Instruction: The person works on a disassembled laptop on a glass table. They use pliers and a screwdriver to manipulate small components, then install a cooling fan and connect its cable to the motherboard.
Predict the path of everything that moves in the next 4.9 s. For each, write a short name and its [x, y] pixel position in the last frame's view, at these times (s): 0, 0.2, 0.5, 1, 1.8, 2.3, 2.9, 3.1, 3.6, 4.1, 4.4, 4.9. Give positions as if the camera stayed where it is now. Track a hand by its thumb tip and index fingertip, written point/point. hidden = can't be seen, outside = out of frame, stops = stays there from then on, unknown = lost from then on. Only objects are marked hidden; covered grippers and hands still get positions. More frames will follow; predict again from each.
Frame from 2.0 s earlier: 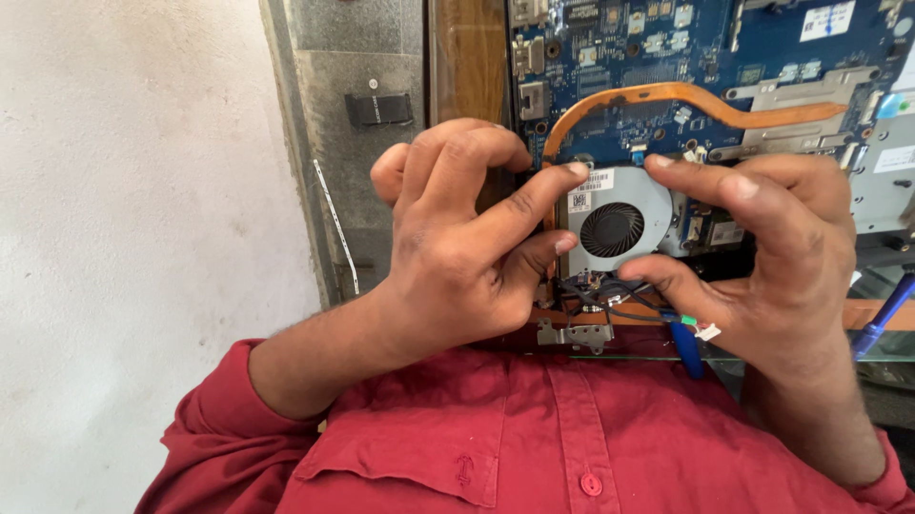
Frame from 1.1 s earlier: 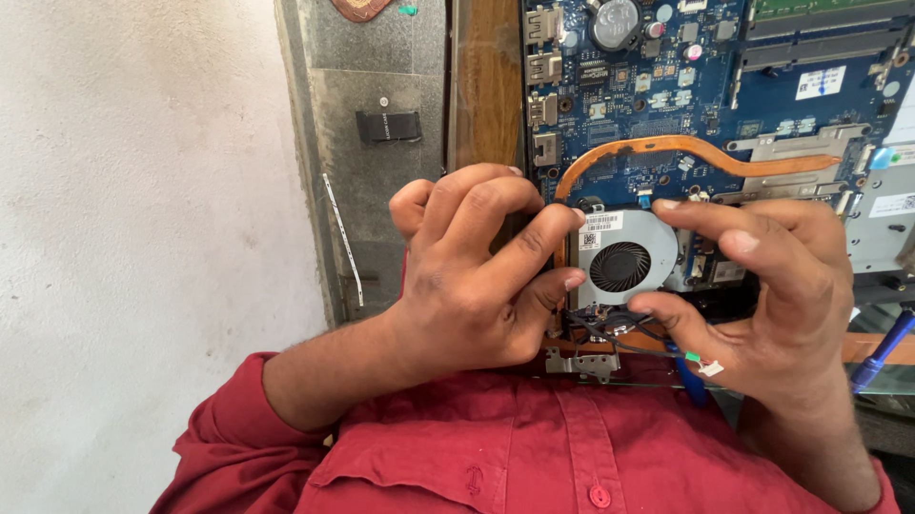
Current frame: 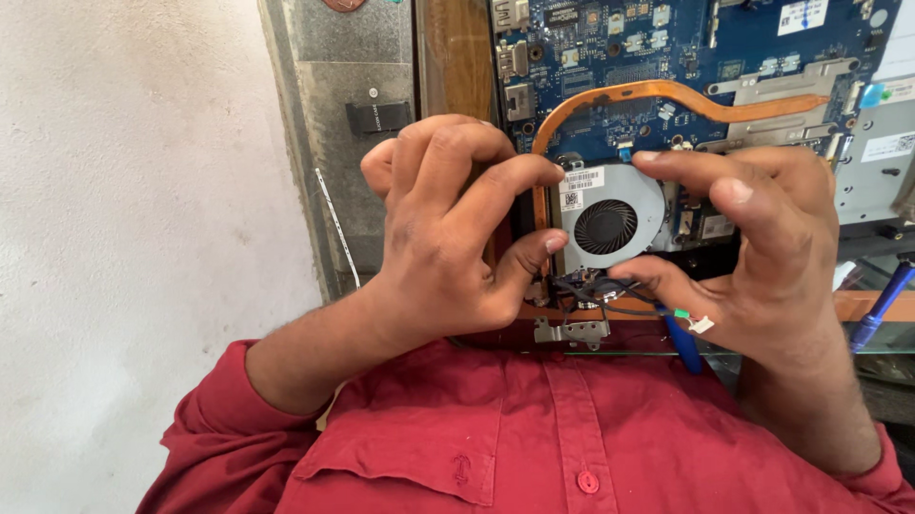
silver laptop cooling fan: [610, 218] [610, 220] [608, 222] [604, 223] [609, 210] [610, 205] [610, 214] [608, 218] [601, 228] [593, 235] [597, 233] [599, 231]
right hand: [610, 268]/[718, 168] [608, 270]/[710, 162] [611, 274]/[725, 162] [605, 276]/[714, 164] [607, 264]/[701, 154] [612, 262]/[715, 146] [615, 267]/[707, 162] [619, 268]/[717, 156] [626, 272]/[660, 178] [621, 271]/[674, 199] [623, 272]/[673, 186] [612, 273]/[680, 181]

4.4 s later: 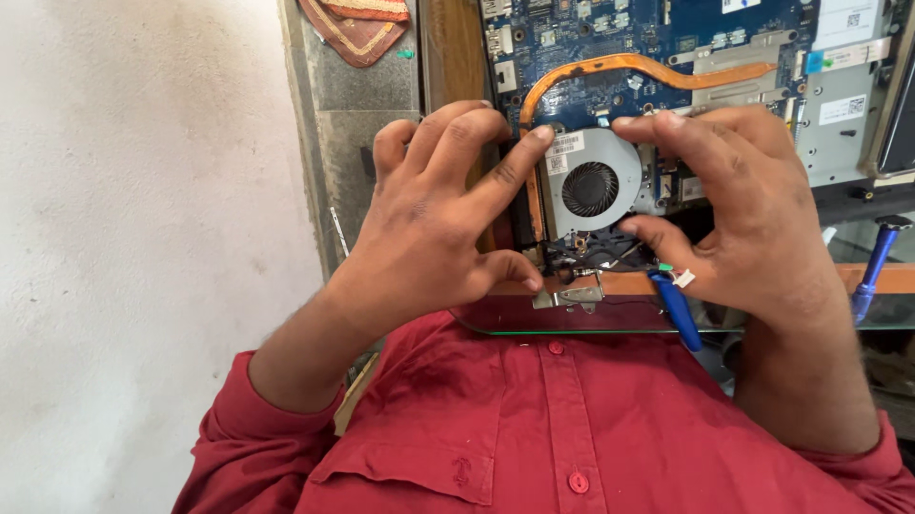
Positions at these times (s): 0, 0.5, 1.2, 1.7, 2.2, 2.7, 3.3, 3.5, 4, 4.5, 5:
silver laptop cooling fan: [592, 181] [594, 180] [603, 167] [607, 166] [593, 181] [599, 190] stops
black cable with white connector: [618, 263] [618, 263] [618, 263] [618, 263] [618, 263] [618, 263] [616, 270] [617, 262] [624, 250] [631, 253] [635, 253]
metal hinge bracket: [570, 297] [570, 297] [570, 297] [570, 297] [570, 297] [570, 297] [570, 297] [570, 297] [570, 297] [583, 299] [591, 271]
left hand: [550, 290]/[542, 134] [535, 292]/[542, 129] [542, 264]/[547, 128] [538, 264]/[549, 132] [586, 302]/[584, 217] [582, 250]/[567, 234] [568, 319]/[564, 285] [567, 306]/[548, 281] [559, 353]/[541, 312] [566, 316]/[544, 305] [563, 275]/[534, 279]
right hand: [622, 226]/[656, 110] [610, 226]/[662, 103] [622, 213]/[674, 77] [628, 217]/[696, 65] [635, 225]/[692, 109] [699, 253]/[725, 223] [628, 302]/[643, 291] [648, 278]/[645, 280] [658, 281]/[643, 263] [605, 282]/[608, 262] [636, 272]/[618, 248]

